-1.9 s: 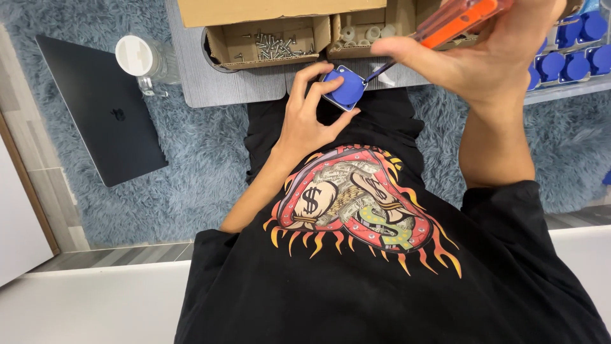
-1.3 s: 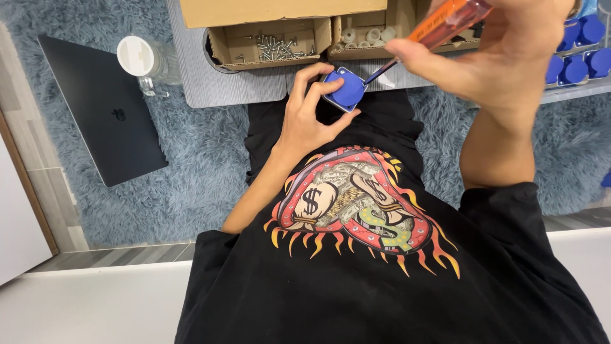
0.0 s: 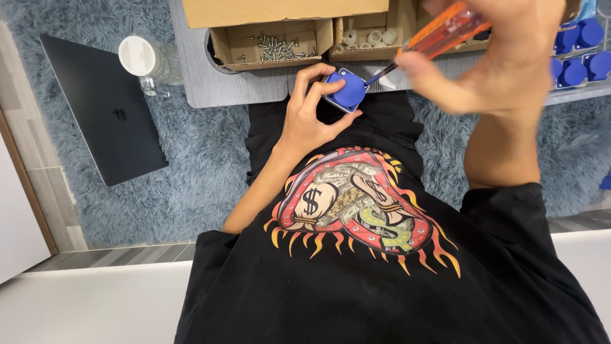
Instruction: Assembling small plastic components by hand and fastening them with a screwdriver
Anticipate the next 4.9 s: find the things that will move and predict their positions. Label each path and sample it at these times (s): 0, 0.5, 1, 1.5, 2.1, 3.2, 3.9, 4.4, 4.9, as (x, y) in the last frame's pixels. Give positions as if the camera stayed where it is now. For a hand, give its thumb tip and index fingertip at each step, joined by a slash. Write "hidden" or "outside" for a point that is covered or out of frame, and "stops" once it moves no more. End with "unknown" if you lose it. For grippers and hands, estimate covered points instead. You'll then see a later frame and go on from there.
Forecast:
orange-handled screwdriver: (430, 39) (427, 43) (420, 52) (419, 58) (420, 58) (420, 59) (423, 60) (427, 58) (421, 67)
right hand: (397, 62)/outside (387, 59)/(419, 35) (410, 58)/(418, 10) (380, 79)/(416, 19) (429, 60)/(427, 15) (395, 87)/(420, 22) (425, 64)/(427, 15) (364, 93)/(431, 7) (419, 76)/(429, 21)

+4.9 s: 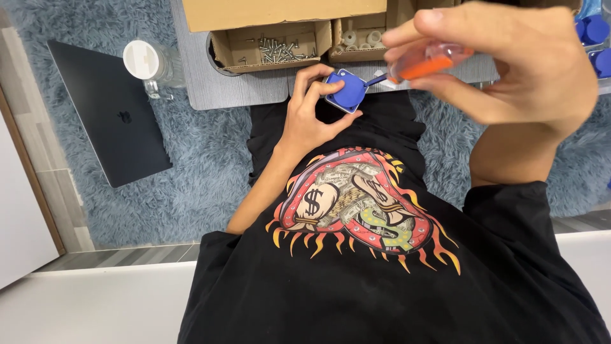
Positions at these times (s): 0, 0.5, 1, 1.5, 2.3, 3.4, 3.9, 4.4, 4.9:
orange-handled screwdriver: (416, 64) (421, 57) (414, 55) (421, 53) (422, 47) (418, 45) (420, 45) (417, 60) (426, 48)
right hand: (415, 73)/(421, 17) (359, 83)/(425, 9) (398, 66)/(416, 17) (370, 78)/(421, 7) (365, 61)/(417, 4) (403, 61)/(415, 13) (373, 62)/(432, 4) (423, 65)/(423, 7) (364, 79)/outside

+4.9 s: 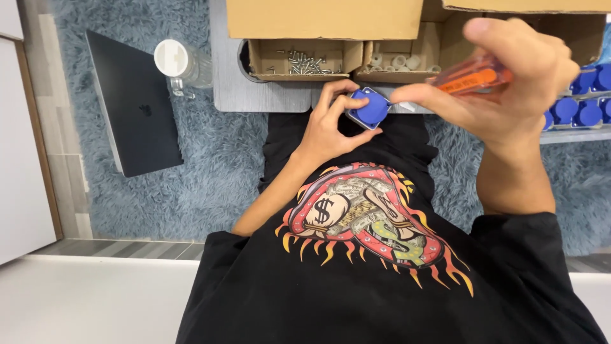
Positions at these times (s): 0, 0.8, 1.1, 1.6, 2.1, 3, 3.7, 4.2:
orange-handled screwdriver: (456, 80) (449, 84) (497, 77) (395, 57) (398, 60) (460, 88) (443, 95) (436, 100)
blue-capped plastic socket: (369, 107) (367, 109) (368, 110) (366, 104) (369, 103) (355, 97) stops
small metal screw: hidden hidden hidden hidden (315, 46) (326, 73) (321, 91) (317, 99)
left hand: (378, 130)/(363, 103) (378, 131)/(362, 104) (379, 132)/(363, 105) (375, 121)/(367, 96) (367, 122)/(365, 103) (327, 96)/(313, 75) (313, 95)/(314, 88) (309, 106)/(309, 99)
right hand: (393, 102)/(473, 31) (408, 82)/(478, 33) (531, 60)/(532, 61) (398, 65)/(443, 48) (404, 69)/(450, 53) (508, 95)/(548, 87) (494, 94)/(525, 85) (481, 98)/(508, 90)

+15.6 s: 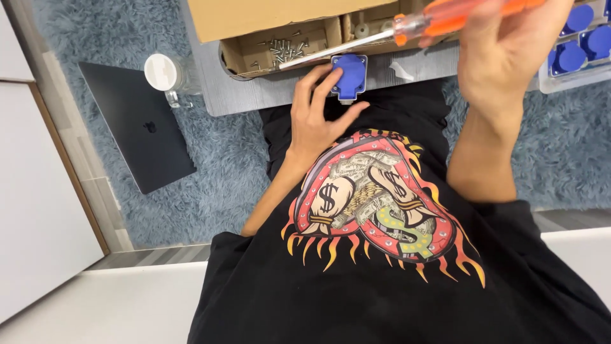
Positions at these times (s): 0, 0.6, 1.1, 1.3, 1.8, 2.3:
orange-handled screwdriver: (415, 26) (372, 27) (426, 30) (455, 43) (448, 52) (456, 54)
small metal screw: hidden hidden (295, 41) (298, 65) (297, 81) (309, 81)
left hand: (365, 100)/(338, 71) (364, 96)/(335, 86) (340, 95)/(310, 83) (304, 87)/(284, 70) (298, 82)/(292, 79) (306, 86)/(304, 83)
right hand: outside (370, 26)/(404, 5) (459, 13)/(513, 3) (513, 22)/(553, 1) (505, 32)/(547, 10) (507, 41)/(557, 8)

